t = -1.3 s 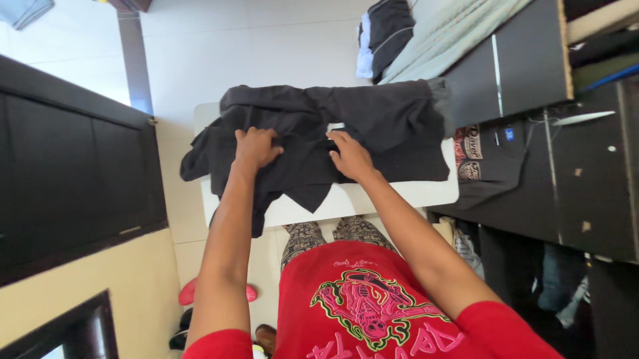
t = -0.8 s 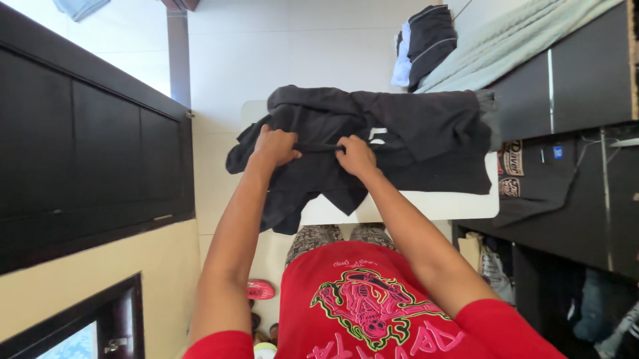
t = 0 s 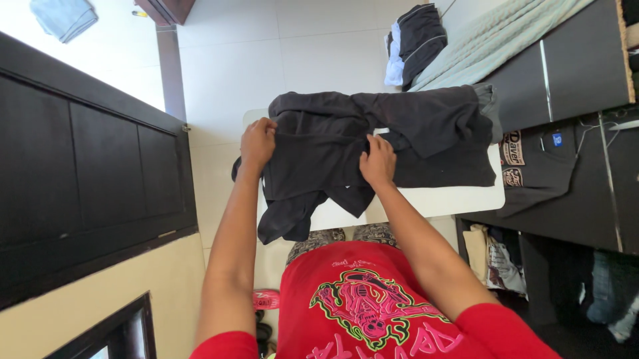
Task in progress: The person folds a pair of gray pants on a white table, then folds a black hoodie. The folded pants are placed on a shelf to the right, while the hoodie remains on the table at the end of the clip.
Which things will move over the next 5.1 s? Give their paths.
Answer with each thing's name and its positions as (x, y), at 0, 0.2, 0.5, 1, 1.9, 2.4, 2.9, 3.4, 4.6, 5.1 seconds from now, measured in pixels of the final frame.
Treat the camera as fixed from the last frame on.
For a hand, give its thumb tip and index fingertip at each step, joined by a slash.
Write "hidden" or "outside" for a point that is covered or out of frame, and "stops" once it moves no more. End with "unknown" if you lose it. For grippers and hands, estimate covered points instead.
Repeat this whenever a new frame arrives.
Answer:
black hoodie: (364, 143) (359, 144) (361, 143) (360, 144) (360, 148) (352, 148) (355, 146) (359, 145) (368, 145) (369, 143)
left hand: (272, 130)/(274, 127) (299, 135)/(301, 130) (340, 143)/(346, 136) (339, 133)/(333, 132) (390, 185)/(386, 184) (402, 136)/(389, 139) (399, 158)/(394, 157) (408, 162)/(395, 156) (466, 128)/(487, 111) (437, 88)/(433, 90)
right hand: (364, 153)/(368, 135) (372, 163)/(380, 146) (387, 166)/(388, 153) (405, 182)/(399, 165) (451, 140)/(451, 122) (454, 136)/(465, 122) (465, 140)/(468, 140) (474, 132)/(480, 130) (481, 126)/(479, 124) (490, 130)/(489, 125)

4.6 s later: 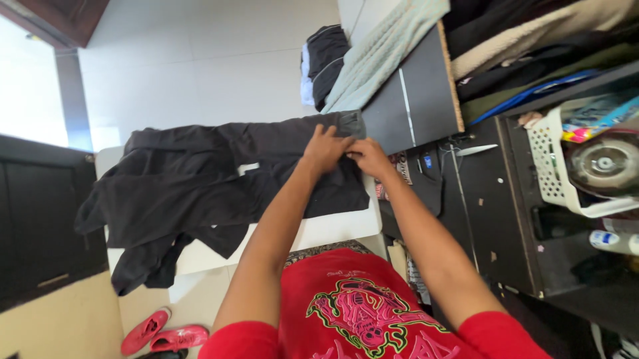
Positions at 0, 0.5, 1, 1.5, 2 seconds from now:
left hand: (333, 155)/(352, 138) (302, 116)/(302, 118) (261, 93)/(268, 95) (289, 138)/(290, 121) (274, 149)/(263, 145)
right hand: (347, 153)/(343, 151) (360, 156)/(360, 151) (361, 143)/(363, 140) (328, 148)/(324, 131) (328, 155)/(325, 144)

